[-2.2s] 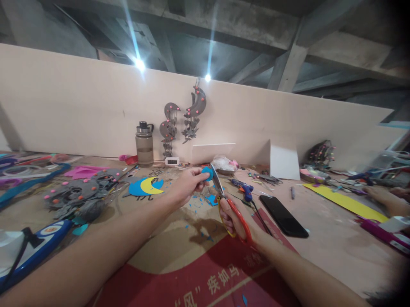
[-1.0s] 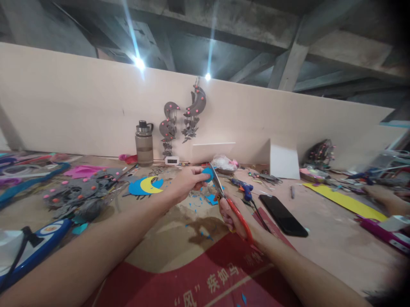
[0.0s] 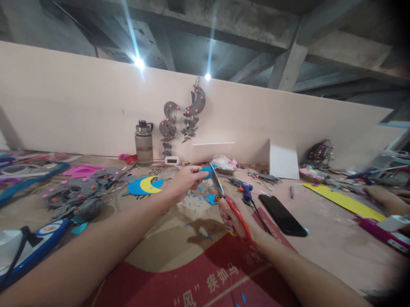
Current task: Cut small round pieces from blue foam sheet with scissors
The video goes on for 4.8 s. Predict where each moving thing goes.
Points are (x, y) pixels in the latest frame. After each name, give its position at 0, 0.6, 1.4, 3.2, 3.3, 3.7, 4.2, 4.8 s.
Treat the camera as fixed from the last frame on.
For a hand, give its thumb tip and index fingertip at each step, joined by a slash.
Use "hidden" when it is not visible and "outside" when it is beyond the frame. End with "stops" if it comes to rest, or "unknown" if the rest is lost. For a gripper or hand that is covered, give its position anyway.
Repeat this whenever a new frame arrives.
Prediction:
scissors with red and yellow handles: (225, 198) (224, 197) (225, 197) hidden (229, 208) (232, 204) (231, 199) (234, 206)
small rounded blue foam piece: (207, 172) (206, 171) (207, 173) (218, 204) (217, 205) (182, 185) (202, 213) (194, 199)
left hand: (213, 173)/(203, 178) (211, 171)/(204, 176) (213, 174)/(208, 180) (220, 206)/(213, 215) (219, 211)/(213, 219) (187, 186)/(186, 188) (203, 217)/(207, 214) (206, 231)/(210, 231)

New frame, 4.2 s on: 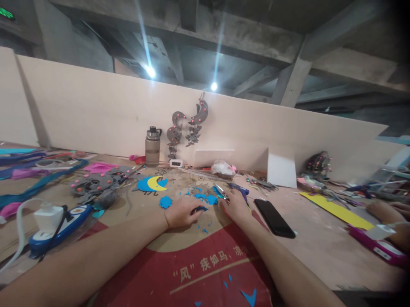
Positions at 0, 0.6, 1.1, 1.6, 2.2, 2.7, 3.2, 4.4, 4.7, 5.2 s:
small rounded blue foam piece: (201, 209) (194, 196) (189, 187) (185, 184) (186, 185) (188, 186) (188, 186) (174, 173) (174, 172) (190, 182)
angular blue foam offcut: (212, 200) (213, 198) (204, 230) stops
left hand: (201, 212)/(205, 210) (203, 223)/(206, 224) (192, 188)/(191, 190) (188, 183)/(186, 186) (189, 184)/(187, 188) (190, 185)/(188, 188) (190, 186)/(188, 189) (176, 171)/(175, 173) (177, 171)/(175, 173) (192, 184)/(189, 189)
right hand: (223, 198)/(223, 194) (213, 201)/(213, 191) (211, 207)/(211, 205) (205, 182)/(204, 185) (195, 189)/(197, 186) (208, 195)/(206, 197) (233, 291)/(226, 253) (191, 194)/(188, 195) (188, 188)/(184, 189) (196, 201)/(194, 202)

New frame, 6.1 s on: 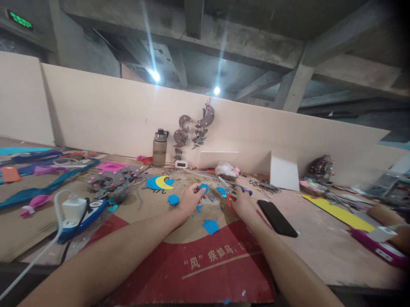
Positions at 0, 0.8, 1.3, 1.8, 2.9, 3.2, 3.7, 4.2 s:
small rounded blue foam piece: (204, 188) (205, 188) (206, 179) (217, 167) stops
left hand: (207, 188)/(204, 193) (208, 189)/(204, 194) (208, 180)/(205, 186) (220, 166)/(216, 170) stops

